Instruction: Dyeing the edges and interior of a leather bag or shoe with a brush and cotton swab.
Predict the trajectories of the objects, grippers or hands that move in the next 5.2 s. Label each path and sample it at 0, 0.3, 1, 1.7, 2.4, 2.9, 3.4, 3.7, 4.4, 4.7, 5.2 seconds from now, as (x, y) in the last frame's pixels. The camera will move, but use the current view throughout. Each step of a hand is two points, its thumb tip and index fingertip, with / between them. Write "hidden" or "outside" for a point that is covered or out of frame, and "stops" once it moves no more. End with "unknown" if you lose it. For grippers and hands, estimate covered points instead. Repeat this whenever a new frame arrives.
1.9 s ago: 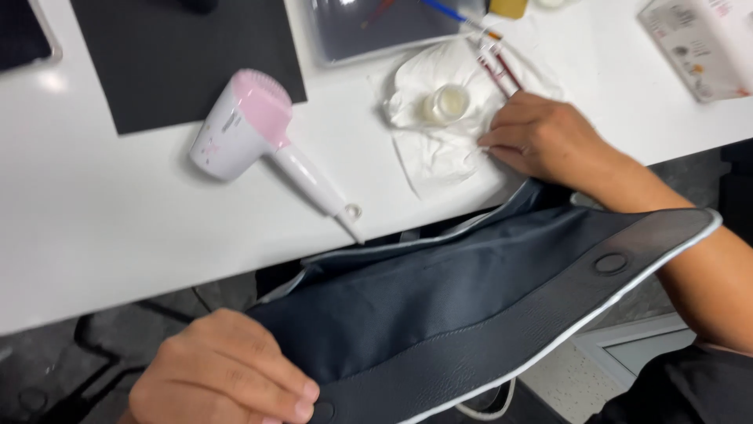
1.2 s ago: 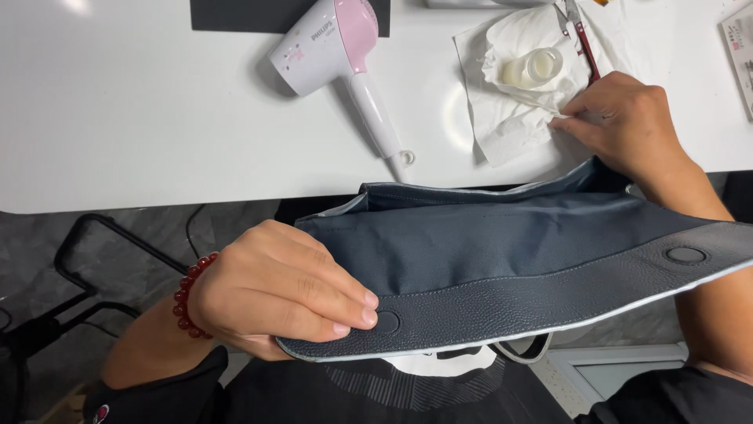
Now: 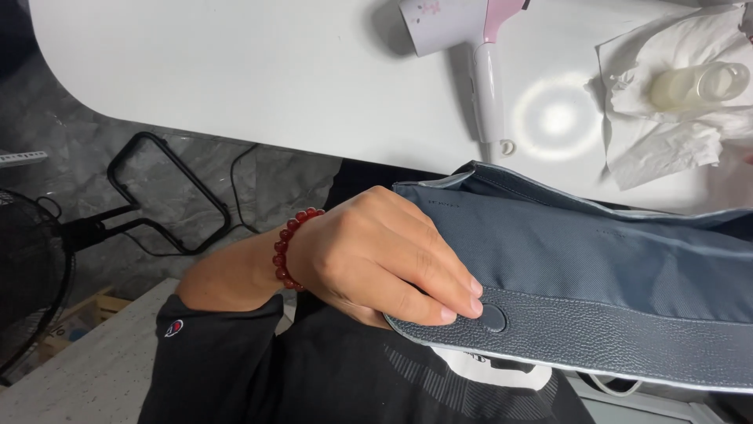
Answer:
dark navy leather bag: (582, 283) (653, 325) (635, 342) (683, 347) (689, 350) (735, 376) outside outside outside outside outside
left hand: (447, 323)/(441, 318) (457, 335)/(450, 326) (358, 237)/(389, 238) (395, 235)/(418, 223) (387, 238)/(426, 231) outside outside outside outside outside outside

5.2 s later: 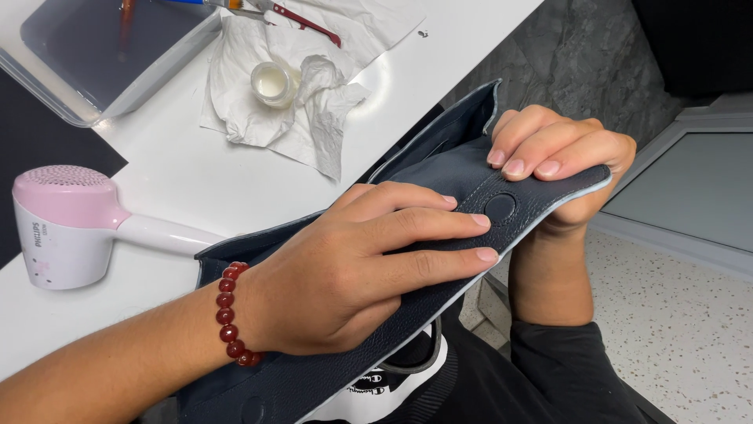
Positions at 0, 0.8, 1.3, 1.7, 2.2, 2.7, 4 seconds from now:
left hand: (413, 277)/(485, 262) (408, 273)/(462, 276) (409, 278)/(464, 276) (413, 289)/(462, 280) (399, 284)/(451, 285) (388, 294)/(441, 295) (378, 299)/(426, 302)
right hand: (540, 180)/(547, 170) (549, 179)/(550, 164) (548, 178)/(551, 160) (562, 178)/(557, 155) (555, 176)/(562, 152) (552, 177)/(560, 150) (553, 177)/(567, 146)

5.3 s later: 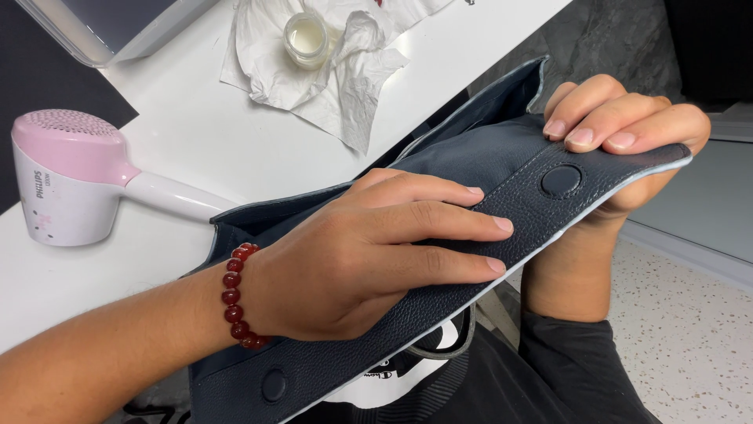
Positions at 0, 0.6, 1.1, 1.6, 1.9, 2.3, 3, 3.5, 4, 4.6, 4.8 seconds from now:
dark navy leather bag: (424, 218) (421, 219) (425, 215) (426, 218) (430, 219) (427, 219) (426, 214) (423, 216) (411, 214) stops
left hand: (438, 268)/(487, 271) (422, 273)/(478, 284) (423, 278)/(476, 287) (416, 279)/(466, 297) (413, 281)/(464, 300) (408, 288)/(457, 307) (398, 293)/(443, 312) (384, 298)/(420, 319) (376, 312)/(409, 337) (357, 317)/(390, 350) (348, 318)/(385, 358)
right hand: (614, 161)/(621, 136) (611, 164)/(623, 133) (614, 165)/(631, 132) (612, 164)/(636, 128) (622, 160)/(644, 125) (626, 145)/(644, 124) (618, 133)/(646, 115) (619, 123)/(647, 107) (646, 124)/(653, 100) (636, 123)/(627, 101) (633, 118)/(618, 98)

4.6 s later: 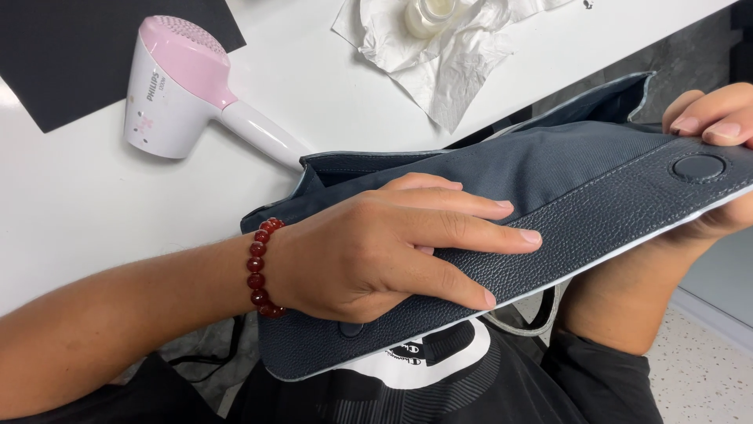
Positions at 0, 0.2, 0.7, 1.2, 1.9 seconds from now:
left hand: (441, 277)/(479, 311) (430, 277)/(474, 318) (415, 279)/(460, 322) (416, 280)/(456, 323) (405, 281)/(440, 325)
right hand: (724, 160)/(720, 137) (721, 156)/(709, 134) (721, 159)/(710, 127) (728, 161)/(709, 125) (734, 150)/(718, 108)

